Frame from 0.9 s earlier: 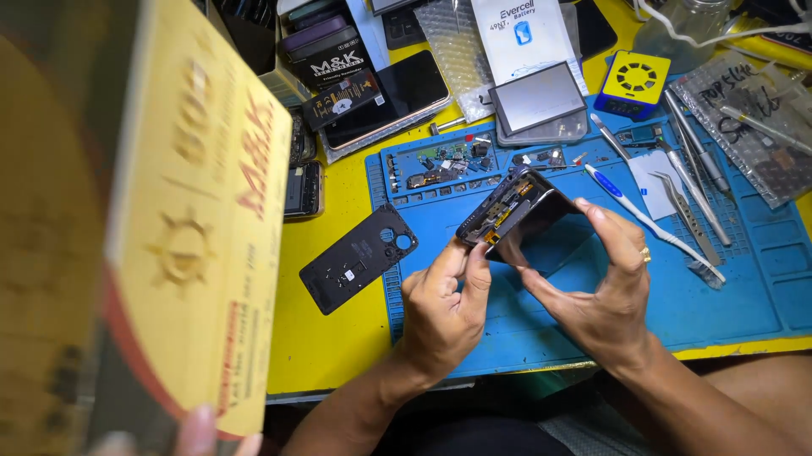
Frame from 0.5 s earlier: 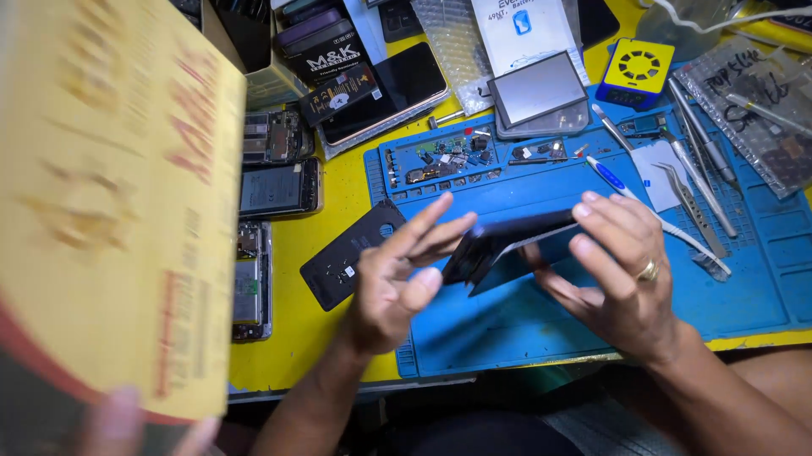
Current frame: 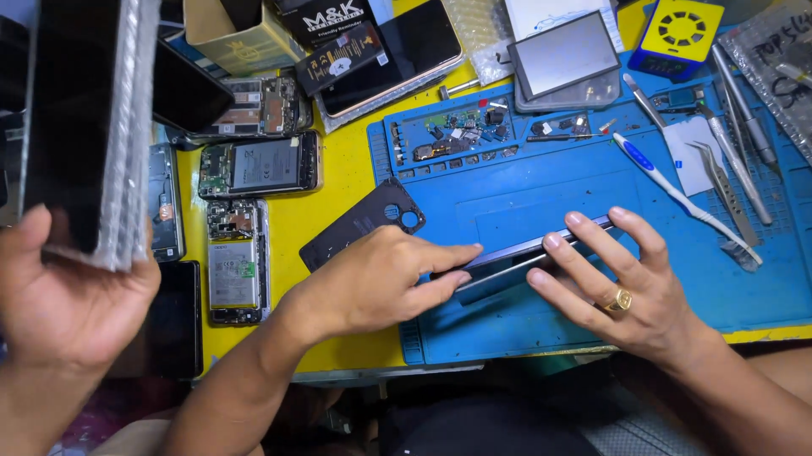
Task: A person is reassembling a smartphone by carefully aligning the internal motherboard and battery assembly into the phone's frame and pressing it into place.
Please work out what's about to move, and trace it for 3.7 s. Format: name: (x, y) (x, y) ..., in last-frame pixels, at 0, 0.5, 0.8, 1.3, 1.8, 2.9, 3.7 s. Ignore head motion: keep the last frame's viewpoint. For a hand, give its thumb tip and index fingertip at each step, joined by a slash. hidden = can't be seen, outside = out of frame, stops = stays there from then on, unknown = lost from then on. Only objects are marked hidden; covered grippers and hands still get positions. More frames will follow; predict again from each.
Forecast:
dark smartphone frame with screen: (527, 257) (524, 250) (530, 304) (533, 445) outside outside outside
left hand: (463, 279)/(484, 252) (460, 268)/(481, 245) (471, 297)/(494, 291) (497, 435)/(519, 439) outside outside outside
right hand: (549, 275)/(533, 274) (544, 270)/(521, 263) (576, 331)/(538, 310) outside outside outside outside

